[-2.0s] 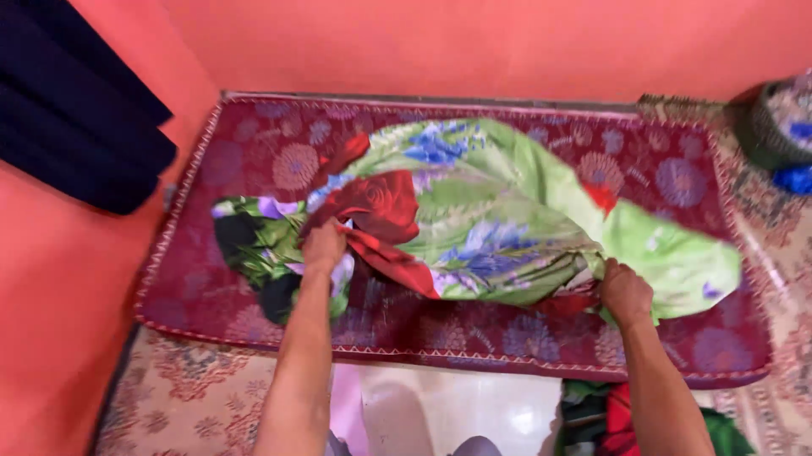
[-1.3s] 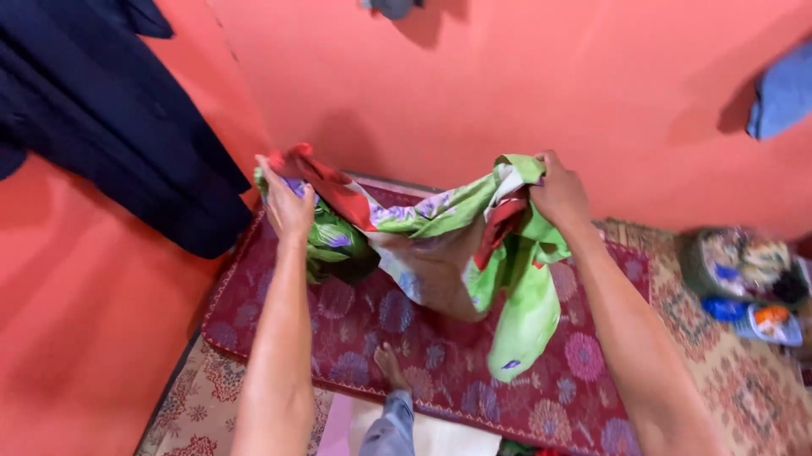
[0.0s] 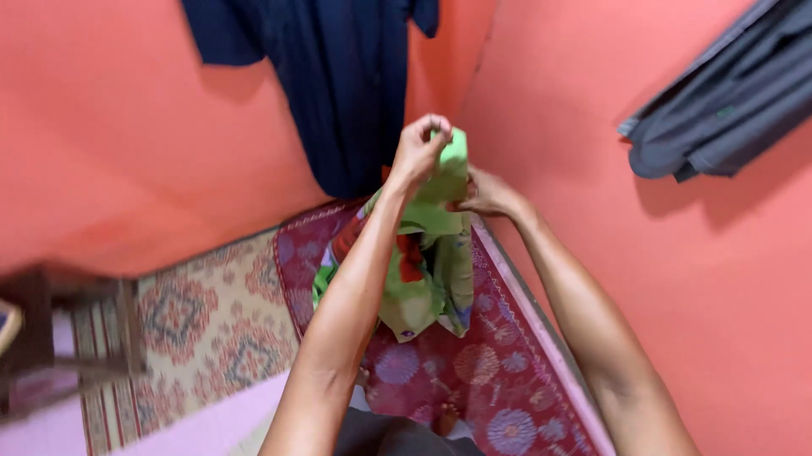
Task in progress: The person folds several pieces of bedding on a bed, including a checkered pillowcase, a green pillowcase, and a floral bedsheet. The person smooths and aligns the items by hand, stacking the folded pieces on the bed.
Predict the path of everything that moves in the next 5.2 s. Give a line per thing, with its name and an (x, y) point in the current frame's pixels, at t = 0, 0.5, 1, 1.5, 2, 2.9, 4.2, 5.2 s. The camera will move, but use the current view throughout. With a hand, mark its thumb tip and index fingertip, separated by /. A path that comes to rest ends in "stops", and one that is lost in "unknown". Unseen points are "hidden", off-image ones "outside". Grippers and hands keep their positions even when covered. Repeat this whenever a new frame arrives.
green floral bedsheet: (421, 247) (448, 277) (438, 322) (421, 291) (454, 324) (404, 340) (389, 293) (387, 342)
left hand: (453, 130)/(451, 128) (444, 228)/(434, 218) (404, 201)/(402, 207) (339, 212)/(342, 184) (426, 254)/(421, 249) (273, 299)/(260, 282) (392, 249)/(382, 215) (310, 391)/(289, 383)
right hand: (449, 213)/(450, 175) (470, 159)/(473, 170) (449, 287)/(457, 265) (465, 229)/(470, 240) (464, 235)/(460, 232) (481, 310)/(477, 288) (427, 283)/(416, 219) (508, 326)/(515, 323)

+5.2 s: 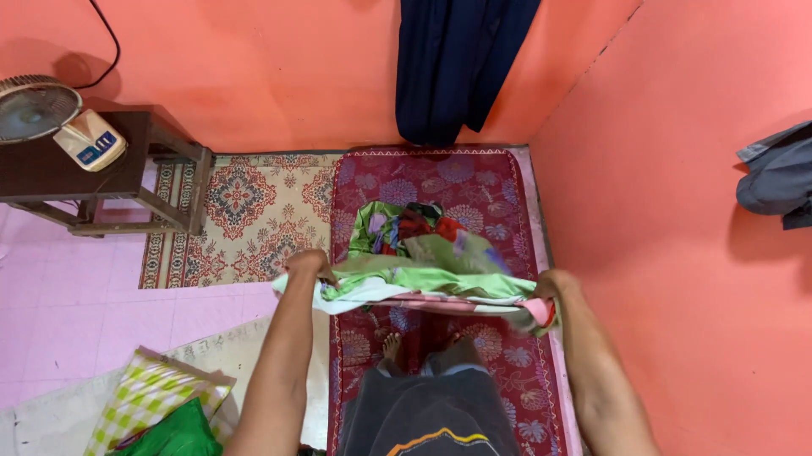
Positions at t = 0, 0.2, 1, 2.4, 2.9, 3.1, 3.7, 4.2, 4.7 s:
green floral bedsheet: (416, 272) (431, 260) (452, 124) (452, 237) (446, 246) (445, 250) (437, 68) (451, 176) (474, 246)
left hand: (335, 286)/(319, 273) (349, 270)/(331, 269) (335, 66)/(309, 66) (382, 247)/(375, 254) (370, 241)/(356, 252) (390, 247)/(371, 254) outside/(284, 8) (350, 189)/(348, 196) (364, 254)/(361, 266)
right hand: (536, 304)/(544, 305) (519, 295)/(538, 292) (591, 85)/(619, 70) (548, 228)/(532, 243) (534, 246)/(529, 251) (522, 263)/(532, 270) outside (562, 200)/(559, 205) (581, 217)/(565, 239)

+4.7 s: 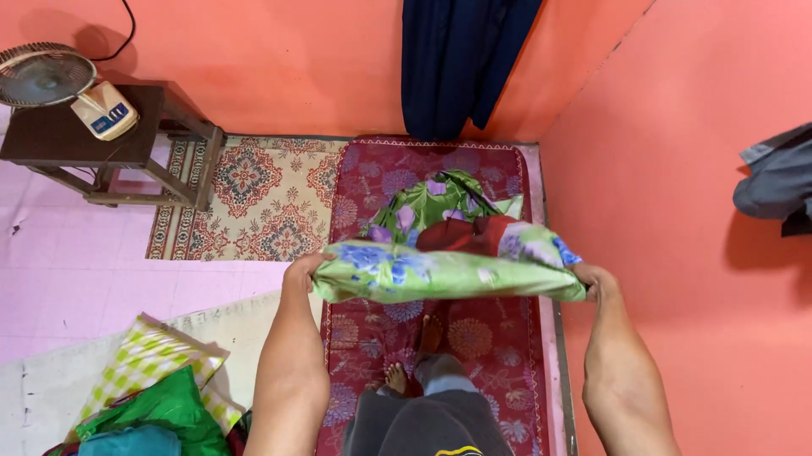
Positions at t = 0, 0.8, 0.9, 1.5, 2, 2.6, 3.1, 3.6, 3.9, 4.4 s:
green floral bedsheet: (450, 253) (464, 75) (476, 40) (453, 148) (447, 165) (451, 161) (445, 188) (450, 187) (454, 158) (461, 163)
left hand: (338, 252)/(335, 264) outside outside (371, 126)/(352, 132) (357, 169)/(361, 158) (356, 137)/(352, 151) (360, 208)/(353, 206) (364, 155)/(356, 158) (351, 129)/(352, 138) (378, 137)/(361, 136)
right hand: (564, 232)/(547, 253) outside outside (563, 146)/(567, 152) (547, 150)/(548, 156) (562, 137)/(538, 142) (555, 177)/(543, 189) (535, 185)/(542, 186) (552, 139)/(550, 133) (573, 128)/(558, 135)

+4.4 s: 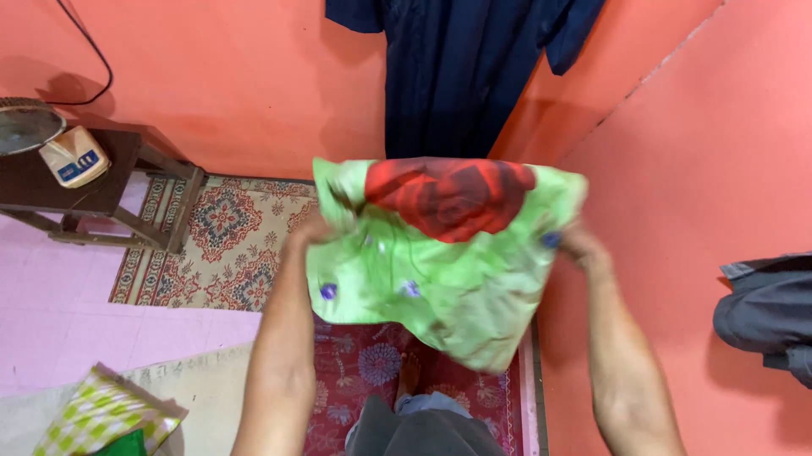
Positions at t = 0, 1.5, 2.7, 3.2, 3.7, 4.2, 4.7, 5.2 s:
green floral bedsheet: (441, 251) (428, 308) (422, 270) (425, 258) (413, 239) (413, 247) (406, 237) (412, 236)
left hand: (353, 223)/(338, 216) (361, 298)/(353, 292) (358, 232)/(352, 230) (372, 220)/(372, 208) (351, 191)/(331, 190) (343, 219)/(339, 223) (284, 192)/(278, 185) (305, 214)/(302, 219)
right hand: (558, 223)/(543, 224) (517, 322)/(516, 310) (495, 246)/(499, 250) (499, 235)/(505, 237) (492, 216)/(514, 214) (495, 231)/(497, 231) (525, 215)/(530, 214) (527, 223)/(529, 232)

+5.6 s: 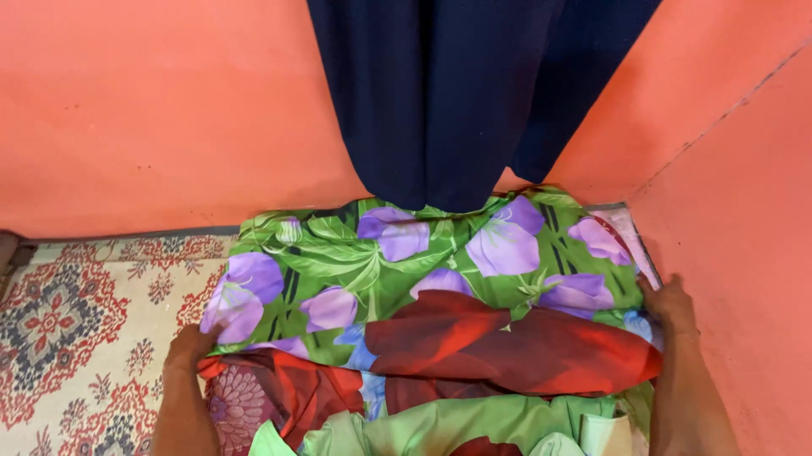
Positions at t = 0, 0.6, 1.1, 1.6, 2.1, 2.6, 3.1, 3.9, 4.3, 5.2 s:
green floral bedsheet: (438, 336) (440, 345) (447, 335) (443, 330) (452, 339) (454, 390) (451, 411) hidden hidden hidden
left hand: (221, 323)/(207, 339) (209, 295)/(193, 291) (258, 255)/(251, 258) (233, 288)/(225, 292) (259, 251)/(257, 247) outside/(368, 414) outside unknown
right hand: (643, 283)/(667, 280) (641, 286)/(642, 276) (633, 231)/(637, 238) (648, 304)/(653, 292) (666, 276)/(668, 275) (540, 449)/(532, 400) outside/(627, 438) unknown

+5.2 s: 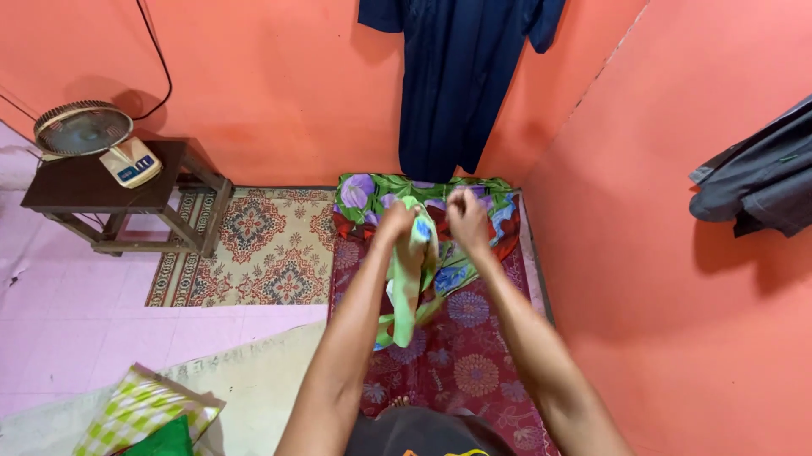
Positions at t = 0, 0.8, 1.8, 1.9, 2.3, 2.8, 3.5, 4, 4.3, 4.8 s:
green floral bedsheet: (419, 247) (438, 264) (440, 281) (442, 281) (433, 266) (429, 266) (438, 248) (445, 307) (471, 388) outside
left hand: (427, 208)/(411, 215) (453, 197)/(457, 184) (460, 224)/(455, 217) (462, 216)/(455, 211) (464, 194)/(460, 187) (458, 193)/(458, 182) (377, 192)/(374, 172) (313, 266)/(310, 250) (323, 441)/(318, 427) outside
right hand: (446, 210)/(444, 203) (456, 195)/(475, 167) (480, 204)/(477, 202) (485, 208)/(491, 199) (471, 231)/(467, 226) (436, 235)/(458, 215) (638, 207)/(629, 205) (621, 334)/(644, 314) (690, 437)/(686, 421) outside

